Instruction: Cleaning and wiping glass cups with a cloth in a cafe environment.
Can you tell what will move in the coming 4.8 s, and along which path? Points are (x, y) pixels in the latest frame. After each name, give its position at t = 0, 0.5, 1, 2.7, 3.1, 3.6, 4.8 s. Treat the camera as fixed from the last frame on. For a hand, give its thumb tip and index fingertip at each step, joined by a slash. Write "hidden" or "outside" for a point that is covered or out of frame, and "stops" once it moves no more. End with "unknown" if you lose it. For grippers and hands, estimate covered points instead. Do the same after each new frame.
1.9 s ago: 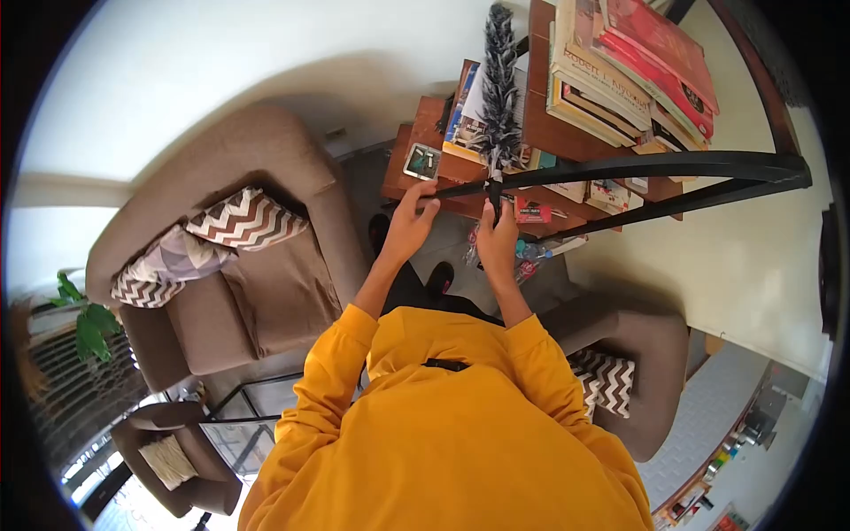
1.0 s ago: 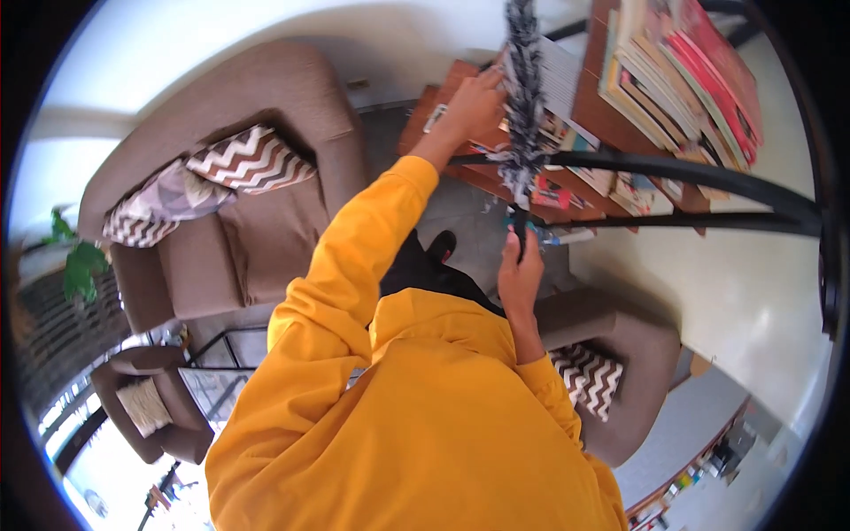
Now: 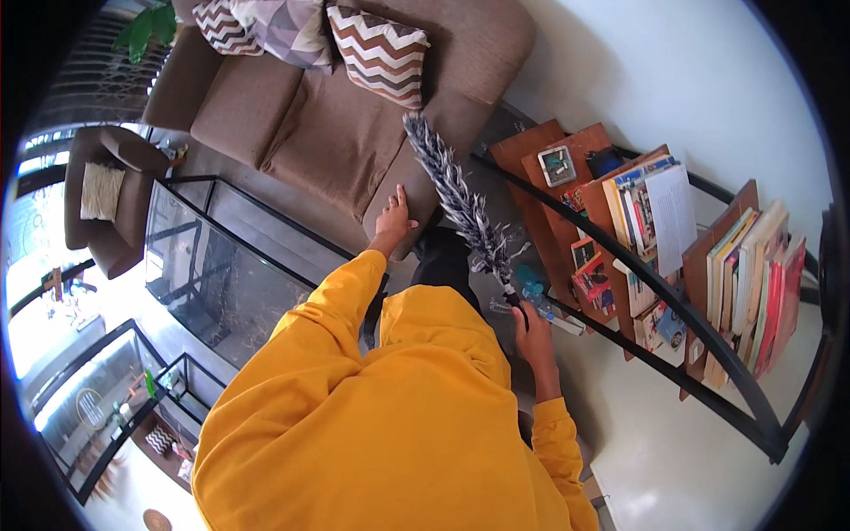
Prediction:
black and gray feather duster: (465, 212) (495, 190) (481, 207) (501, 363) (509, 383) (470, 362) (370, 448)
left hand: (416, 225)/(398, 184) (422, 221)/(391, 202) (421, 220)/(391, 202) (465, 448)/(473, 444) (425, 451)/(432, 448) (412, 433)/(420, 433) (462, 335)/(476, 335)
right hand: (515, 311)/(519, 303) (540, 288)/(543, 280) (529, 322)/(536, 313) (475, 389)/(471, 393) (474, 399)/(465, 399) (424, 376)/(419, 371) (339, 445)/(330, 439)

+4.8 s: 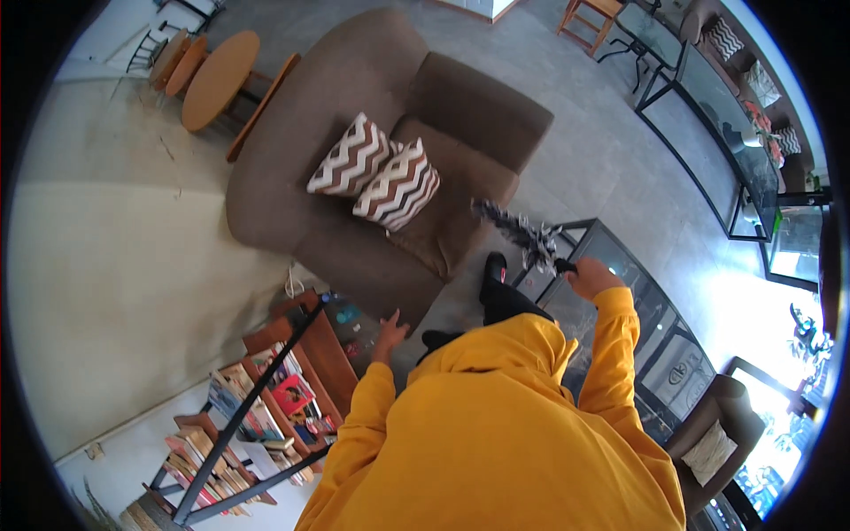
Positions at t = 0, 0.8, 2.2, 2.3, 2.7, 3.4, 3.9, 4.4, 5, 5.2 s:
black and gray feather duster: (525, 236) (602, 95) outside outside outside outside outside outside outside outside
left hand: (404, 325)/(393, 308) (468, 205)/(473, 204) (629, 38)/(628, 44) (627, 27)/(626, 30) outside outside outside outside stops
right hand: (563, 271)/(573, 269) (649, 176)/(654, 186) (627, 56)/(625, 66) (624, 40)/(620, 48) outside outside outside outside outside outside

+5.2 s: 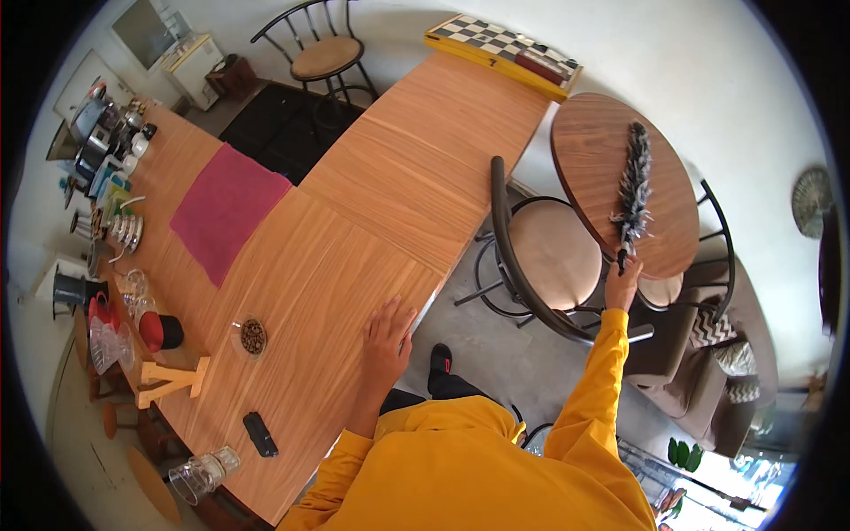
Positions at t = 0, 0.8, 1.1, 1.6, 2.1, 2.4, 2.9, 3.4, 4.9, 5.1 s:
left hand: (411, 336)/(415, 309) (409, 376)/(415, 355) (376, 470)/(375, 454) (305, 530)/(302, 521) outside (226, 516)/(225, 508) (174, 464)/(176, 457) (131, 433)/(132, 428) (76, 300)/(78, 297) (75, 286)/(77, 282)
right hand: (618, 262)/(632, 256) (530, 300)/(538, 282) (446, 399)/(441, 390) (324, 511)/(311, 512) (267, 516)/(266, 523) (239, 498)/(234, 503) (201, 454)/(197, 456) (144, 419)/(141, 421) (88, 281)/(86, 282) (89, 268)/(87, 269)

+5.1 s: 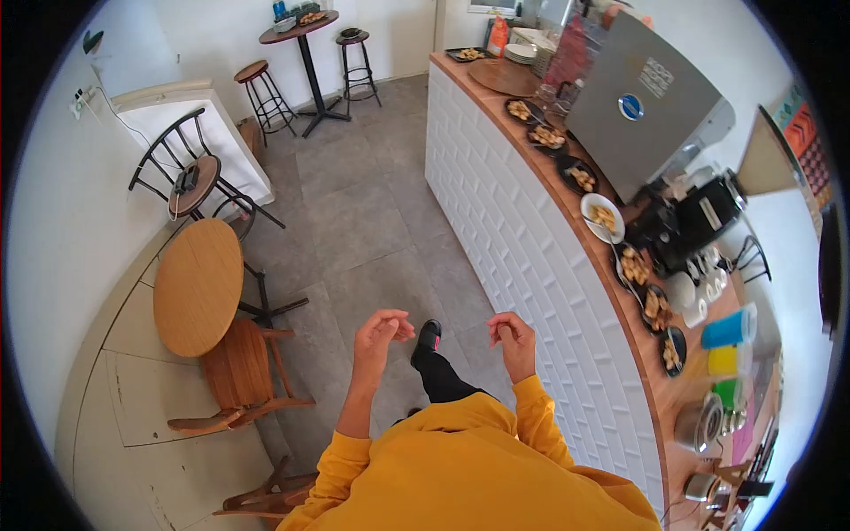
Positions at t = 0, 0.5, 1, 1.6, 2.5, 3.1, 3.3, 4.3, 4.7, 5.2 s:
left hand: (394, 319)/(406, 314) (388, 184)/(397, 185) (398, 115)/(407, 118) (368, 66)/(374, 69) (420, 31)/(424, 34) (462, 28)/(465, 30) (484, 26)/(486, 29) (551, 34)/(553, 37) (563, 42)/(568, 40) (566, 50)/(570, 47)
right hand: (501, 325)/(489, 322) (456, 178)/(447, 176) (441, 131)/(433, 129) (396, 71)/(390, 74) (438, 37)/(432, 37) (478, 40)/(472, 39) (503, 39)/(498, 38) (557, 43)/(553, 42) (560, 46)/(558, 46) (579, 48)/(585, 46)

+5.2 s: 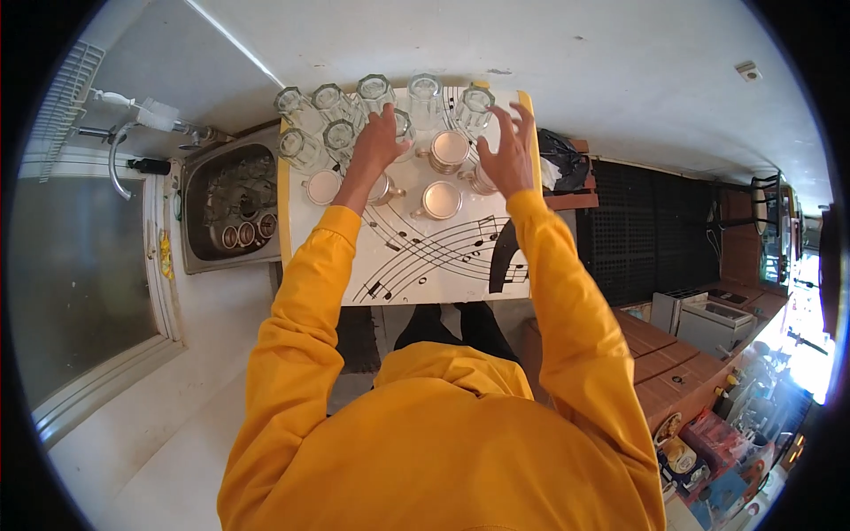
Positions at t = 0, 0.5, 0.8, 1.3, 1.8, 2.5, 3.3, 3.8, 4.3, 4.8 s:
clear faceted glass tumbler: (397, 130) (396, 133) (394, 129) (365, 206) (364, 254) (552, 271) (691, 308) (738, 270) (756, 272) (770, 287)
clear faceted glass tumbler: (473, 110) (470, 105) (472, 105) (470, 105) (565, 129) (624, 349) (684, 376) (725, 332) (740, 319) (756, 322)
left hand: (409, 143)/(388, 107) (410, 147)/(391, 110) (411, 142)/(385, 104) (331, 219)/(350, 200) (324, 265)/(351, 245) (530, 244)/(546, 251) (697, 288)/(690, 294) (743, 252)/(736, 263) (763, 258)/(755, 265) (776, 276)/(770, 283)
right hand: (481, 139)/(488, 110) (463, 124)/(465, 88) (462, 124)/(466, 90) (458, 114)/(467, 86) (594, 138)/(594, 134) (639, 376)/(635, 359) (683, 404)/(685, 390) (726, 359)/(725, 346) (740, 341)/(738, 333) (757, 339)/(754, 337)

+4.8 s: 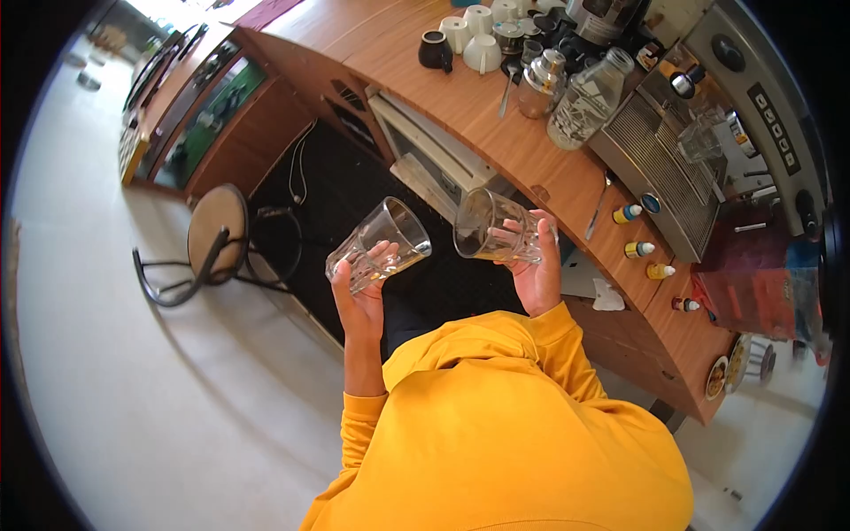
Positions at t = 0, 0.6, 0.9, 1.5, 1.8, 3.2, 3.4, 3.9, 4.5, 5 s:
clear faceted glass tumbler: (380, 247) (321, 114) (314, 84) (309, 25) (287, 7) (269, 2) stops
clear faceted glass tumbler: (498, 228) (440, 146) (415, 108) (390, 48) (365, 27) (288, 2) (288, 3) outside outside (279, 0)
left hand: (341, 261)/(361, 237) (297, 109)/(312, 104) (294, 79)/(307, 76) (297, 20)/(303, 21) (280, 4)/(287, 2) (270, 6)/outside (268, 5)/outside (267, 7)/outside (272, 2)/outside (266, 10)/outside
right hand: (549, 223)/(533, 212) (475, 151)/(466, 139) (443, 110)/(436, 101) (411, 45)/(408, 43) (368, 23)/(376, 24) (286, 2)/outside (284, 5)/outside (284, 5)/outside outside outside

